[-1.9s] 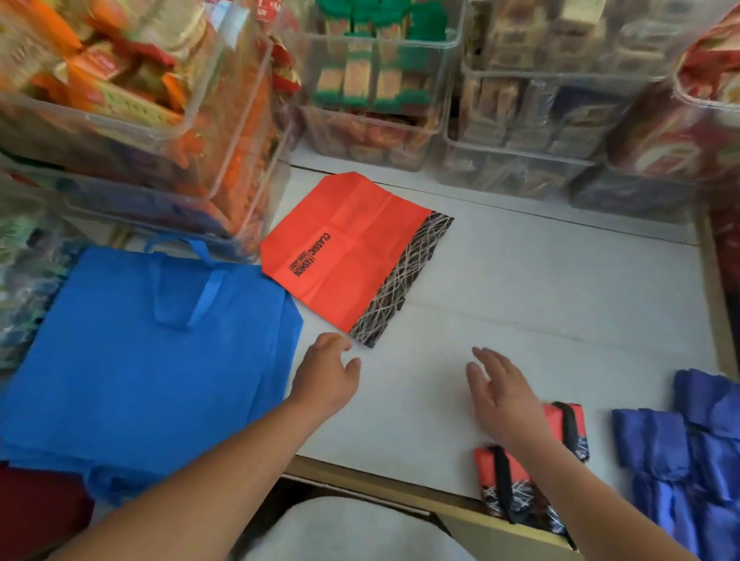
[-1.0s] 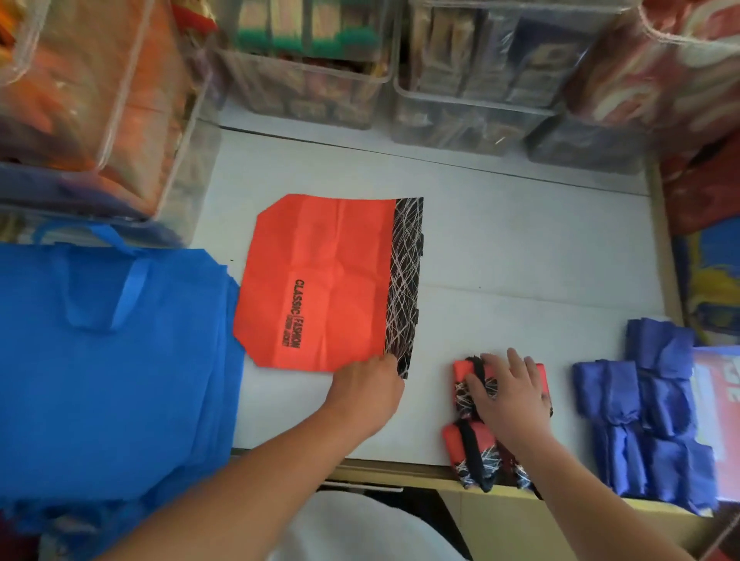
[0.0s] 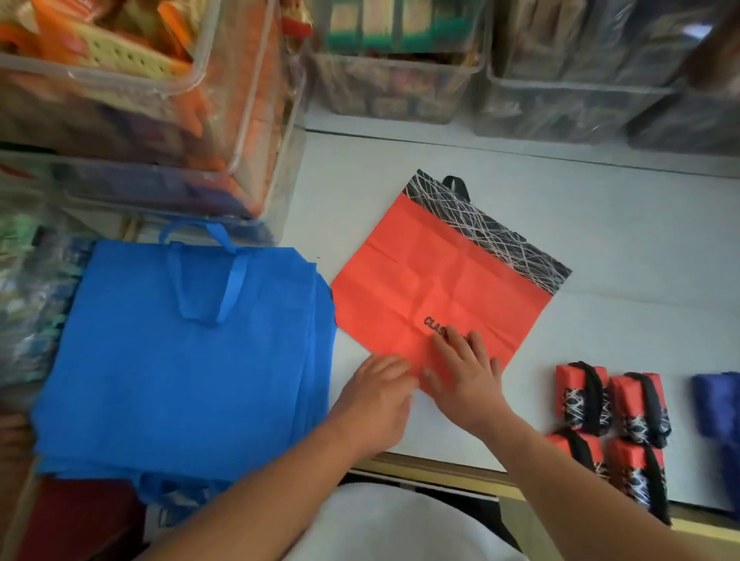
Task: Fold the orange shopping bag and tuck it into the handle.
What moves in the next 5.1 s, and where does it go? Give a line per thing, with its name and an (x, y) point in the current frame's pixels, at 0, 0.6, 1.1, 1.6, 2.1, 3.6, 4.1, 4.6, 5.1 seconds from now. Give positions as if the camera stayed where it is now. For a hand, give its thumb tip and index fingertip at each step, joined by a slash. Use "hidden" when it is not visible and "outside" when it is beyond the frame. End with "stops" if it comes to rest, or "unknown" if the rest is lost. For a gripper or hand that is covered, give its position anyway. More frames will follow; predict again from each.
orange shopping bag with black handles: (445, 283) (438, 296) (435, 317) (443, 327) (446, 316) (443, 306) (441, 296) (460, 335) (446, 334)
left hand: (415, 398)/(419, 387) (382, 379)/(383, 356) (384, 355)/(365, 356) (373, 308)/(367, 285) (397, 355)/(404, 315) (388, 370)/(384, 326) (401, 346)/(409, 327) (439, 339)/(437, 338) (403, 350)/(433, 329)
right hand: (424, 366)/(432, 332) (451, 388)/(459, 340) (509, 388)/(503, 379) (516, 324)/(525, 311) (508, 303)/(530, 291) (455, 314)/(464, 282) (425, 354)/(415, 327) (465, 335)/(460, 338) (461, 303)/(463, 299)

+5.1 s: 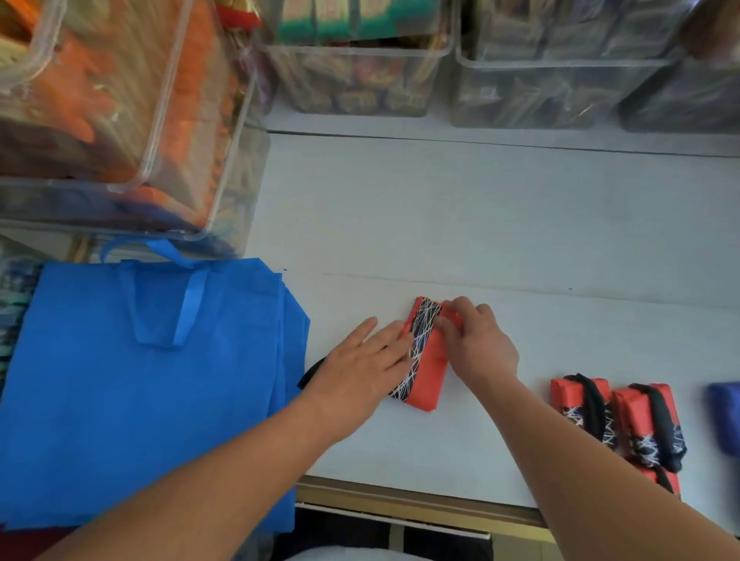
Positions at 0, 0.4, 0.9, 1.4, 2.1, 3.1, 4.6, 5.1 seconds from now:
orange shopping bag with black handles: (423, 353) (422, 352) (426, 345) (424, 359) (426, 351) (414, 354) (454, 356) (459, 350)
left hand: (377, 371)/(411, 346) (398, 392)/(411, 350) (400, 387)/(414, 349) (412, 348)/(396, 370) (423, 363)/(427, 336) (329, 384)/(330, 384) (389, 423)/(393, 422) (382, 375)/(380, 382)
right hand: (442, 315)/(445, 309) (437, 323)/(454, 297) (418, 379)/(431, 341) (437, 354)/(437, 336) (429, 336)/(428, 328) (409, 354)/(412, 325) (423, 368)/(435, 320) (407, 370)/(437, 318)

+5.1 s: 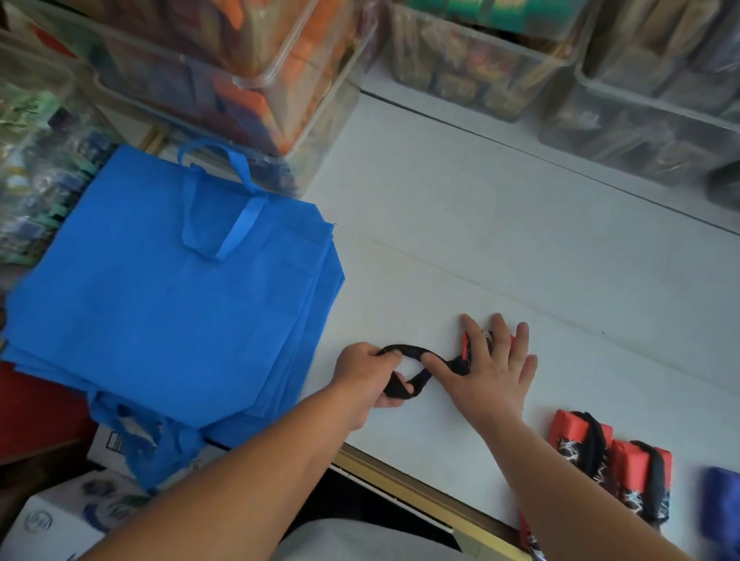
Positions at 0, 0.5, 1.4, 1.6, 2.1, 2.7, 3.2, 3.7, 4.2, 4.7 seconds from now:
orange shopping bag with black handles: (481, 352) (477, 350) (475, 350) (475, 351) (475, 348) (468, 350) (467, 348) (480, 362) (476, 426) (549, 505)
left hand: (400, 350)/(394, 357) (383, 387)/(387, 370) (402, 337)/(391, 351) (400, 342)/(391, 353) (397, 322)/(393, 329) (398, 346)/(394, 358) (406, 335)/(407, 349) (404, 332)/(403, 346) (432, 362)/(424, 383) (506, 443)/(559, 457)
right hand: (426, 353)/(467, 316) (426, 352)/(466, 315) (413, 359)/(463, 317) (410, 360)/(464, 317) (421, 357)/(463, 317) (407, 356)/(463, 318) (431, 353)/(456, 321) (461, 346)/(507, 348) (475, 458)/(493, 421) (515, 526)/(548, 496)

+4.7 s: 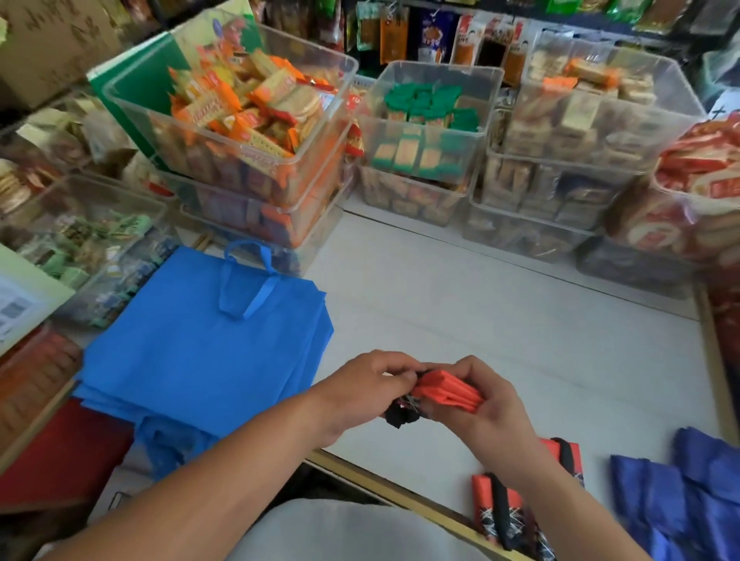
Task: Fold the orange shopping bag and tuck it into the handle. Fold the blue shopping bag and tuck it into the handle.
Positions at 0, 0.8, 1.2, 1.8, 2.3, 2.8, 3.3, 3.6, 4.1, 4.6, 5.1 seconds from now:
orange shopping bag with black handles: (437, 394) (445, 401) (443, 416) (446, 415) (444, 410) (450, 427) (454, 406) (443, 409) (568, 410) (552, 415) (557, 415)
left hand: (416, 368)/(439, 369) (408, 387)/(404, 397) (428, 371)/(420, 395) (429, 399)/(432, 397) (425, 373)/(428, 393) (432, 382)/(431, 394) (440, 371)/(447, 361) (442, 372)/(446, 360) (480, 435)/(470, 427) (512, 503)/(511, 489) (417, 443)/(410, 432)
right hand: (422, 408)/(436, 390) (430, 398)/(448, 385) (435, 400)/(455, 389) (433, 404)/(437, 390) (428, 402)/(430, 391) (434, 409)/(453, 401) (463, 378)/(454, 377) (458, 381)/(444, 380) (581, 406)/(585, 406) (574, 404)/(580, 406) (487, 430)/(481, 431)

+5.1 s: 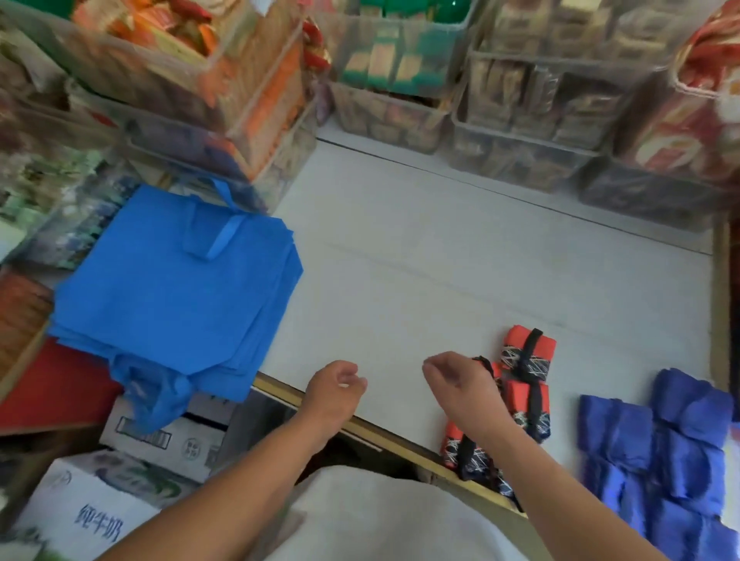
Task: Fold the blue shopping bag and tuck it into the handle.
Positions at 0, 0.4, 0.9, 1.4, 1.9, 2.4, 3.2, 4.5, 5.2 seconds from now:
blue shopping bag: (176, 280) (181, 280) (184, 279) (244, 296) (332, 299) (359, 322) (370, 350) (380, 334) (385, 304)
left hand: (367, 379)/(363, 368) (241, 358)/(227, 341) (208, 361)/(209, 359) (271, 308)/(275, 299) (265, 360)/(253, 363) (260, 348)/(264, 346) (286, 305)/(283, 301) (309, 308)/(313, 294) (317, 326)/(321, 285)
right hand: (433, 367)/(428, 368) (288, 341)/(285, 345) (259, 325)/(253, 331) (284, 308)/(288, 304) (357, 384)/(374, 352) (362, 371)/(374, 387) (396, 326)/(383, 306) (366, 320)/(393, 307) (384, 314)/(416, 295)

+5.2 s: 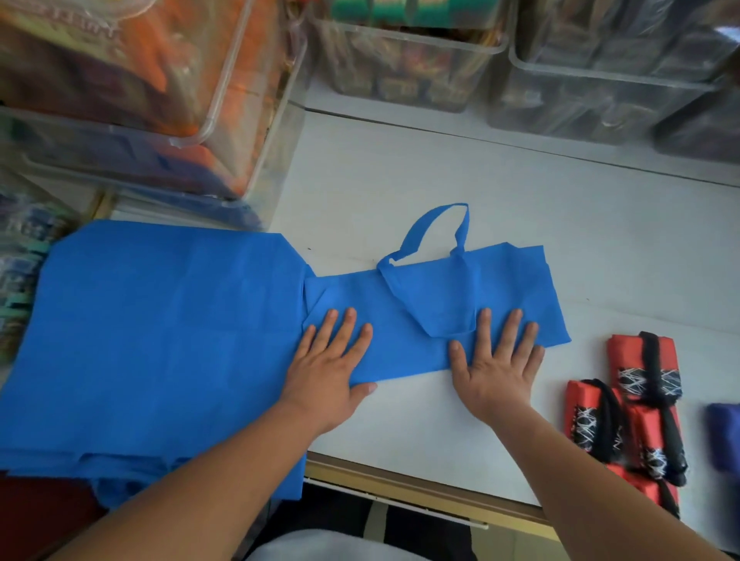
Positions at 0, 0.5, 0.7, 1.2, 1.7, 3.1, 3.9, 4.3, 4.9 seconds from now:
blue shopping bag: (434, 317) (451, 350) (447, 372) (453, 334) (434, 334) (445, 341) (447, 351) stops
left hand: (374, 378)/(366, 321) (374, 394)/(385, 371) (375, 414)/(388, 394) (361, 335)/(341, 348) (353, 335)/(340, 324) (397, 380)/(383, 330) (388, 372)/(379, 330) (385, 371)/(379, 327) (388, 382)/(385, 342)
right hand: (456, 344)/(490, 311) (482, 388)/(477, 377) (484, 348)/(489, 330) (459, 294)/(457, 276) (485, 310)/(482, 287) (523, 288)/(529, 295) (525, 325)/(525, 318) (531, 318)/(532, 324) (526, 307)/(520, 279)

